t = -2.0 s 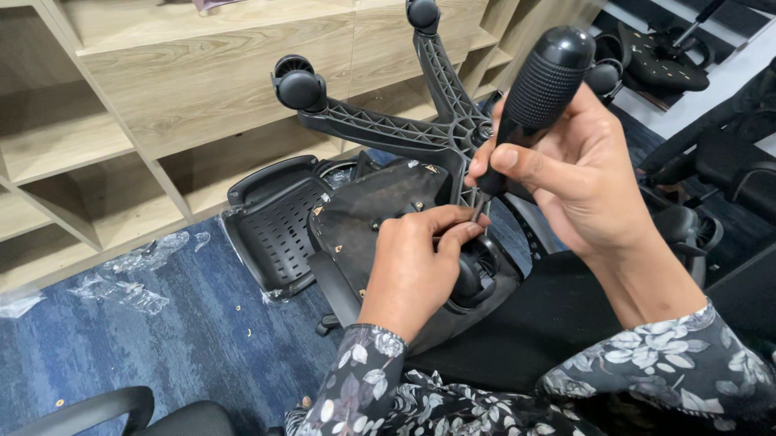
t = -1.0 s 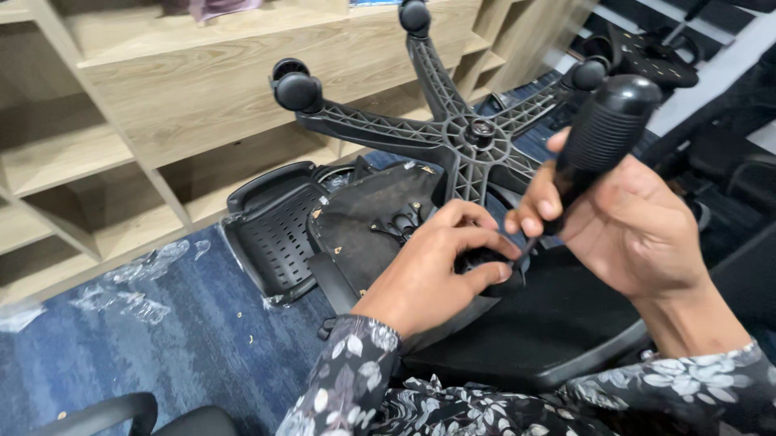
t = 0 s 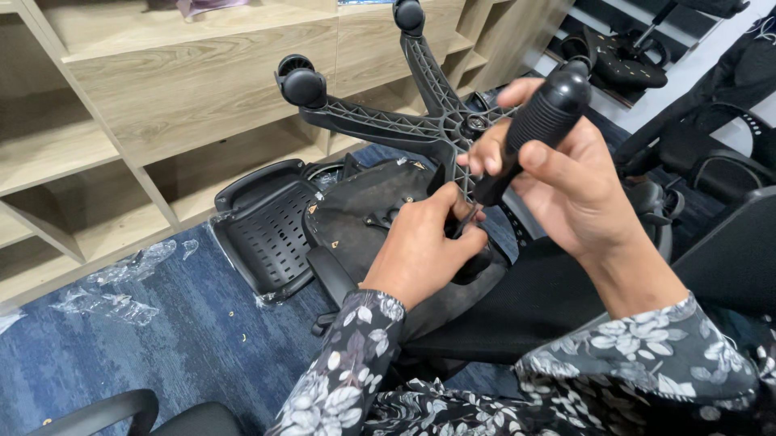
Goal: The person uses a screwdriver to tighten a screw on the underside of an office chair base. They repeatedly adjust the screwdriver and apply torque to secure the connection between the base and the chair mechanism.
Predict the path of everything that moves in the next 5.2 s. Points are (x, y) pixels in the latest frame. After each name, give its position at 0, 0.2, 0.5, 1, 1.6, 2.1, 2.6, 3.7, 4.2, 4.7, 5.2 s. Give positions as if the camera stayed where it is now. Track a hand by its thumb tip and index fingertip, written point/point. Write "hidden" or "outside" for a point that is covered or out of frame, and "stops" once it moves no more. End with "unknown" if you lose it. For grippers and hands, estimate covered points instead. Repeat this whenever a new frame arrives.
black-handled screwdriver: (527, 139) (542, 168) (579, 182) (529, 140) (530, 151) (591, 134) (589, 155) (542, 135) (589, 146) (598, 181) (553, 145)
five-legged chair base with casters: (473, 131) (461, 130) (456, 133) (457, 129) (460, 129) (468, 118) (478, 111) (444, 104) (436, 100) (436, 94) (448, 105)
left hand: (479, 226)/(464, 216) (476, 256)/(463, 241) (510, 267)/(496, 255) (474, 207)/(482, 208) (517, 252)/(520, 241) (519, 215)/(521, 217) (518, 233)/(527, 230) (542, 244)/(529, 247) (536, 216)/(537, 226) (504, 234)/(516, 238) (557, 247)/(547, 251)
right hand: (531, 149)/(506, 109) (558, 173)/(530, 142) (577, 171)/(558, 157) (561, 103)/(557, 83) (544, 91)/(539, 63) (616, 95)/(617, 76) (602, 103)/(610, 91) (554, 87)/(547, 103) (655, 93)/(637, 113) (675, 125)/(656, 127) (569, 103)/(574, 115)

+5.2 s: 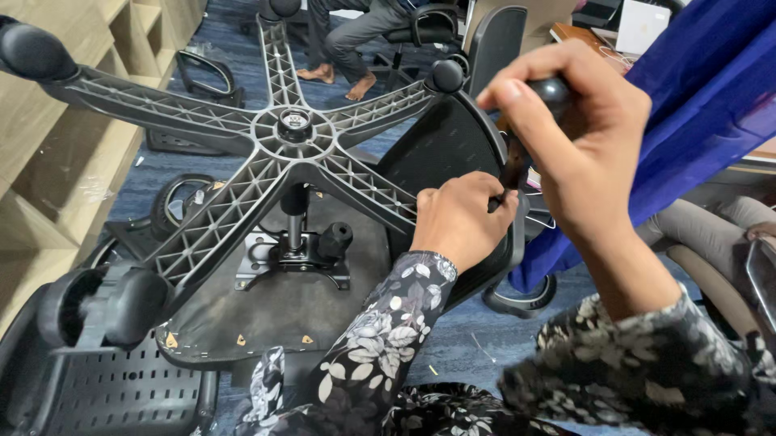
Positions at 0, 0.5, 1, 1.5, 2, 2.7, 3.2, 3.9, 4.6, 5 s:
black-handled screwdriver: (524, 139) (533, 134) (554, 137) (526, 125) (559, 147) (532, 138) (540, 128) (572, 146) (541, 114) (561, 81)
left hand: (515, 196)/(500, 201) (499, 216)/(493, 217) (507, 194)/(500, 196) (502, 212)/(507, 208) (493, 194)/(492, 188) (514, 201)/(493, 212) (495, 211)/(484, 215) (507, 195)/(502, 195) (508, 206)/(509, 225) (509, 179)/(521, 195)
right hand: (516, 90)/(516, 96) (553, 75)/(552, 56) (548, 101)/(560, 92) (530, 73)/(540, 40) (587, 107)/(590, 111) (549, 85)/(533, 79) (572, 55)/(562, 40) (616, 81)/(593, 115) (546, 56)/(566, 26) (569, 21)/outside

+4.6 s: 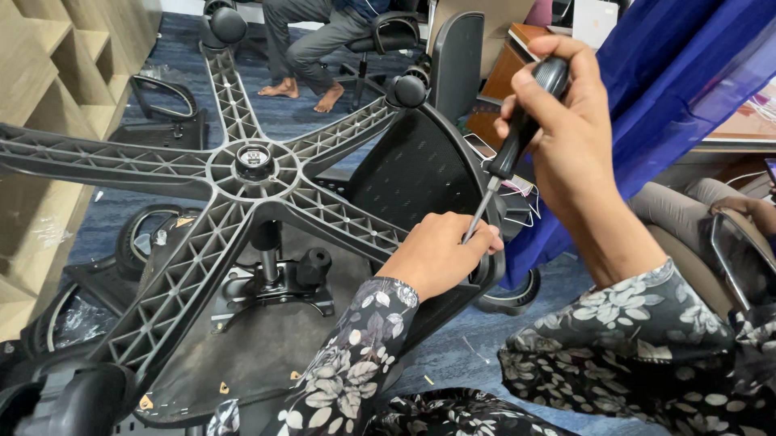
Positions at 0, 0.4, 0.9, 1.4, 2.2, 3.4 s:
black-handled screwdriver: (518, 136) (535, 102) (512, 89) (462, 105) (448, 72) (459, 117)
five-legged chair base with casters: (253, 170) (262, 170) (262, 170) (260, 169) (239, 189) (251, 173)
left hand: (493, 230)/(496, 247) (492, 202)/(506, 215) (474, 185)/(480, 184) (417, 213)/(383, 167) (356, 297)/(247, 260) (436, 228)/(358, 210)
right hand: (518, 78)/(535, 46) (538, 43)/(577, 9) (514, 35)/outside (456, 67)/(448, 38) (441, 31)/(444, 5) (450, 81)/(451, 44)

